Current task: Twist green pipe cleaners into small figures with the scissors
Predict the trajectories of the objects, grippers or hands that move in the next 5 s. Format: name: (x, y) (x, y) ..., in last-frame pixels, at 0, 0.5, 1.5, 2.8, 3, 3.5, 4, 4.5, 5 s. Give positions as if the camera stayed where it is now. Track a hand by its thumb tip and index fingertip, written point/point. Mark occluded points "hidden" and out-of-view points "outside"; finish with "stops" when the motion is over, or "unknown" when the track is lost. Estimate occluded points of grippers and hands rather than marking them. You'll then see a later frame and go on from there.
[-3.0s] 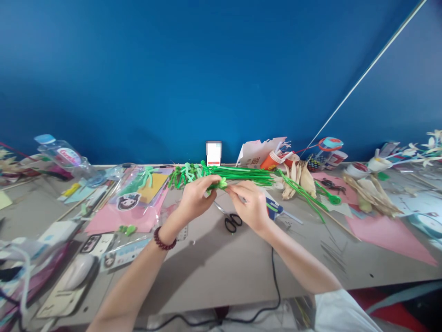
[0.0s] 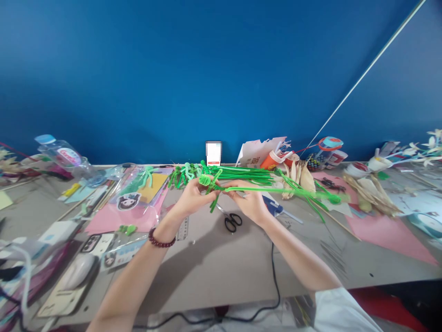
right hand: (238, 189)/(231, 188) (236, 189)/(234, 190) (233, 188)/(233, 187) (232, 190)/(228, 190) (231, 192)/(229, 195) (230, 194)/(229, 197) (235, 188)/(231, 186) (233, 190)/(232, 189) (230, 192)/(227, 192)

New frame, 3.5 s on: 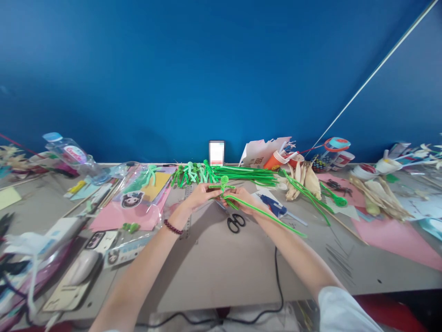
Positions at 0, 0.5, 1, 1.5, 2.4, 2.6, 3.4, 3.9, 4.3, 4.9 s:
left hand: (233, 193)/(234, 191) (230, 186)/(228, 185) (227, 187)/(226, 183) (231, 195)/(229, 195) (228, 192)/(226, 195) (228, 192)/(226, 194) unknown
right hand: (233, 194)/(232, 197) (238, 188)/(235, 186) (236, 190)/(235, 188) (233, 192)/(230, 192) (233, 190)/(233, 191) stops

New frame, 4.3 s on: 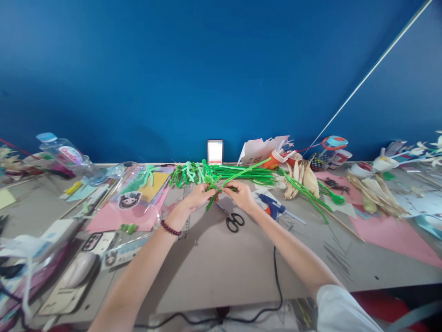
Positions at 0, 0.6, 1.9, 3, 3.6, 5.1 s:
green pipe cleaner figure: (216, 190) (216, 189) (214, 188) (215, 186) (217, 184) (162, 158)
left hand: (227, 191)/(225, 195) (228, 190)/(227, 194) (231, 190)/(227, 194) (233, 190)/(229, 192) (230, 186)/(229, 186) (184, 159)/(182, 159)
right hand: (232, 188)/(233, 190) (232, 188)/(233, 190) (233, 188)/(232, 189) (237, 189)/(230, 191) (232, 189)/(229, 193) (260, 187)/(258, 185)

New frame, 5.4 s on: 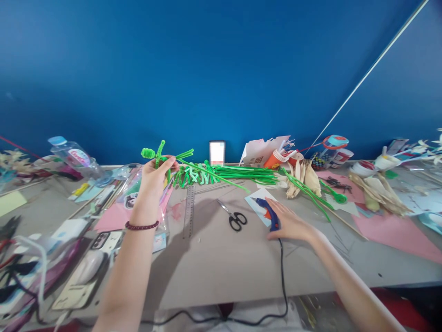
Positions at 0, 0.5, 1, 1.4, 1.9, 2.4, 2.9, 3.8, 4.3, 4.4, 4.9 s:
green pipe cleaner figure: (163, 158) (171, 161) (174, 163) (184, 165) (211, 179) (218, 184) (221, 185) (221, 186) (228, 193) (225, 190) (223, 201)
blue hot glue gun: (271, 213) (278, 208) (279, 207) (284, 206) stops
small white paper sheet: (258, 204) (267, 201) (268, 200) (270, 196) stops
left hand: (184, 158)/(182, 159) (193, 161)/(190, 162) (196, 162)/(193, 162) (205, 166)/(202, 169) (226, 177)/(224, 185) (232, 184)/(231, 189) (237, 187)/(235, 193) (238, 189)/(232, 192) (238, 194)/(242, 194) (236, 193)/(240, 190) (236, 196)/(238, 199)
right hand: (277, 234)/(275, 196) (278, 218)/(287, 192) (279, 215)/(294, 193) (293, 185)/(286, 181) (240, 188)/(231, 180) (242, 191)/(234, 188) (241, 190)/(238, 191) (241, 185)/(242, 190) (241, 189)/(242, 192) (241, 186)/(243, 191) (239, 193)/(237, 198)

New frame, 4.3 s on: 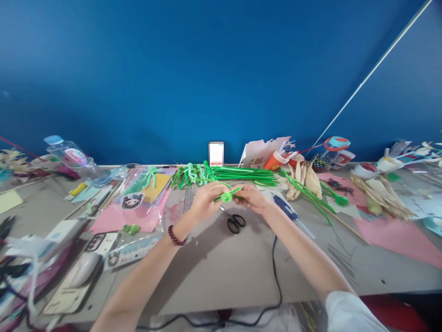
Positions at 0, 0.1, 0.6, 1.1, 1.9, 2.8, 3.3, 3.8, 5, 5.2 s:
green pipe cleaner figure: (227, 195) (224, 191) (221, 203) (223, 198) (219, 201) (227, 190) (218, 202) (219, 204) (220, 212) (221, 211)
left hand: (237, 196)/(241, 196) (235, 195)/(239, 192) (235, 198)/(237, 201) (235, 196)/(236, 199) (227, 188)/(233, 196) (232, 195)/(236, 201) (224, 180)/(230, 186) unknown
right hand: (240, 191)/(241, 194) (240, 188)/(242, 192) (238, 195)/(236, 200) (237, 191)/(236, 195) (236, 194)/(235, 198) (238, 191)/(239, 195) (238, 194)/(238, 197) (238, 193)/(238, 196) (235, 204)/(231, 209) (236, 204)/(231, 210)

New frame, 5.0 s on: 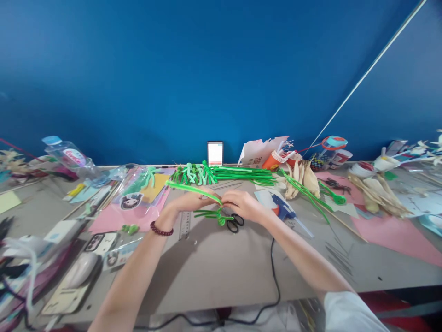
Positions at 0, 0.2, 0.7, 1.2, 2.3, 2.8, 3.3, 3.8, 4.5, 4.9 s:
green pipe cleaner figure: (218, 211) (220, 211) (219, 206) (226, 192) (221, 197) (228, 192) (224, 200) (222, 205) (227, 190) (223, 205)
left hand: (227, 201)/(230, 206) (230, 207)/(233, 212) (235, 206)/(234, 211) (230, 196)/(231, 203) (233, 196)/(233, 201) (232, 195)/(233, 200) (239, 199)/(233, 210) (242, 202)/(241, 207) (234, 197)/(236, 202) (238, 199)/(239, 206)
right hand: (233, 203)/(229, 208) (234, 203)/(229, 209) (233, 198)/(234, 203) (234, 193)/(237, 198) (234, 196)/(234, 199) (236, 193)/(240, 198) (239, 195)/(240, 200) (239, 196)/(238, 199) (237, 192)/(241, 196) (240, 194)/(235, 198)

